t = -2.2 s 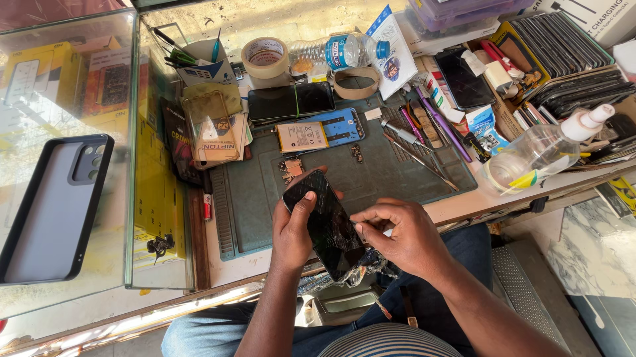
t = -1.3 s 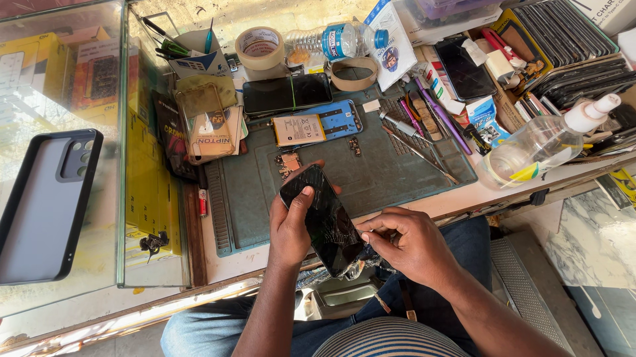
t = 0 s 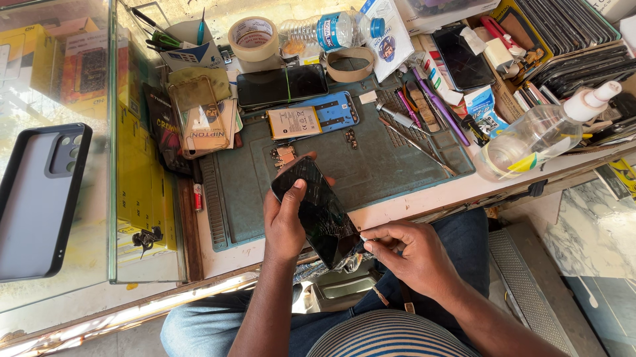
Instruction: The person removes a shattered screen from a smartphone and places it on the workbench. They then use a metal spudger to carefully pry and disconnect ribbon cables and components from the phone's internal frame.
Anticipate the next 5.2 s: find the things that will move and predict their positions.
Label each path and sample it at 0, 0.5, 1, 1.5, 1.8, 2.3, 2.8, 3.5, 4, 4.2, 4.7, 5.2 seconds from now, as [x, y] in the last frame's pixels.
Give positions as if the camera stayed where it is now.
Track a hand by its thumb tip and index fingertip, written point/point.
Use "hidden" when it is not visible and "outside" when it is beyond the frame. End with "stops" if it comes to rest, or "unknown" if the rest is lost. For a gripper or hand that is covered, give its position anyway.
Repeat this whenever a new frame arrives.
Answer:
smartphone with shattered screen: [318, 212] [306, 208] [312, 205] [335, 207] [339, 207] [335, 197] stops
small metal pry blade: [363, 239] [355, 241] hidden hidden hidden hidden [374, 153] [365, 152] [366, 151] [365, 153] [365, 154] [369, 163]
left hand: [303, 182]/[311, 157] [275, 184]/[283, 154] [286, 190]/[280, 157] [317, 212]/[312, 191] [329, 223]/[325, 211] [329, 197]/[321, 191] [322, 192]/[317, 182] stops
right hand: [368, 247]/[364, 235] [362, 246]/[356, 242] [373, 230]/[369, 231] [398, 212]/[395, 212] [396, 198]/[396, 197] [383, 178]/[379, 174] [378, 159]/[375, 145] [371, 156]/[368, 151] [373, 155]/[369, 151] [372, 156]/[369, 153] [372, 158]/[367, 153] [375, 166]/[371, 160]

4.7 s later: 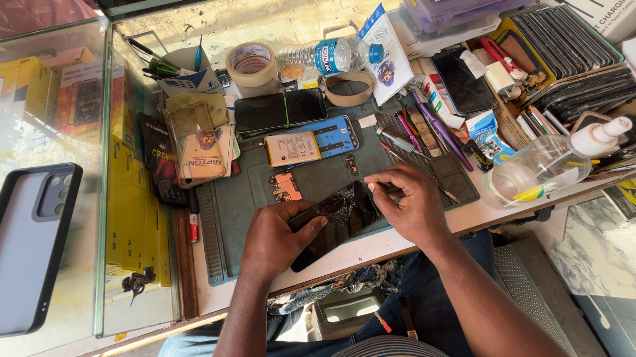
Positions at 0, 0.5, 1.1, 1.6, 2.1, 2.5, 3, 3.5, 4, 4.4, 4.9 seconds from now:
small metal pry blade: [366, 181] [369, 191] [371, 195] [371, 194] [372, 197] [370, 202] [375, 199] [377, 198] [378, 196] [379, 195] [377, 200]
right hand: [373, 186]/[368, 181] [376, 194]/[372, 188] [378, 200]/[374, 193] [377, 199]/[374, 192] [379, 202]/[376, 196] [377, 206]/[373, 200] [381, 204]/[379, 197] [372, 200]/[372, 196] [382, 196]/[382, 198] [383, 204]/[382, 179] [383, 206]/[379, 197]

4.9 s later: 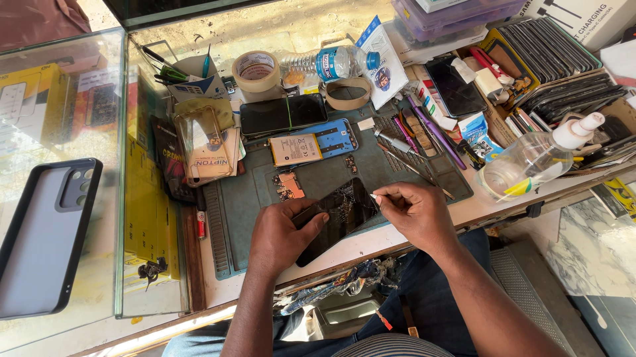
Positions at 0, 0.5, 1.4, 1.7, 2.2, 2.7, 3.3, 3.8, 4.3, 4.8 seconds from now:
small metal pry blade: [375, 196] [374, 197] [375, 202] [375, 208] [378, 209] [379, 209] [379, 210] [381, 209] [378, 214] [373, 218]
right hand: [380, 202]/[377, 193] [379, 203]/[375, 196] [381, 208]/[377, 199] [381, 212]/[378, 205] [383, 215]/[381, 206] [383, 215]/[381, 208] [384, 214]/[380, 207] [388, 213]/[382, 205] [387, 217]/[385, 209] [384, 217]/[378, 213]

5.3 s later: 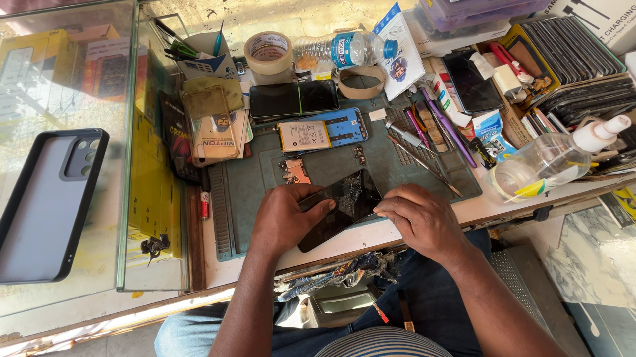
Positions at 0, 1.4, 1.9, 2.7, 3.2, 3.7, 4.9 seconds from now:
right hand: [387, 214]/[381, 211] [352, 233]/[345, 227] [337, 241]/[334, 235] [322, 250]/[320, 243] [317, 253]/[317, 249] [324, 246]/[322, 243] [308, 265]/[307, 259]

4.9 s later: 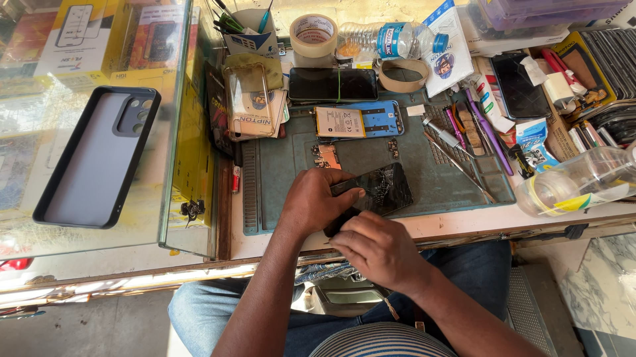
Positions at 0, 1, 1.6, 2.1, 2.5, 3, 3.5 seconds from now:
smartphone with shattered screen: [366, 196] [367, 199] [368, 201] [371, 187] [380, 172] [379, 192] [376, 191]
small metal pry blade: hidden hidden hidden [407, 206] [437, 194] hidden hidden
left hand: [361, 194]/[350, 181] [352, 196]/[357, 179] [354, 197]/[356, 180] [366, 177]/[368, 163] [372, 183]/[375, 171] [373, 224]/[373, 204] [104, 233]/outside
right hand: [335, 249]/[336, 242] [343, 242]/[340, 235] [342, 241]/[337, 233] [416, 213]/[414, 205] [445, 201]/[446, 193] [444, 176]/[445, 168] [439, 178]/[441, 171]

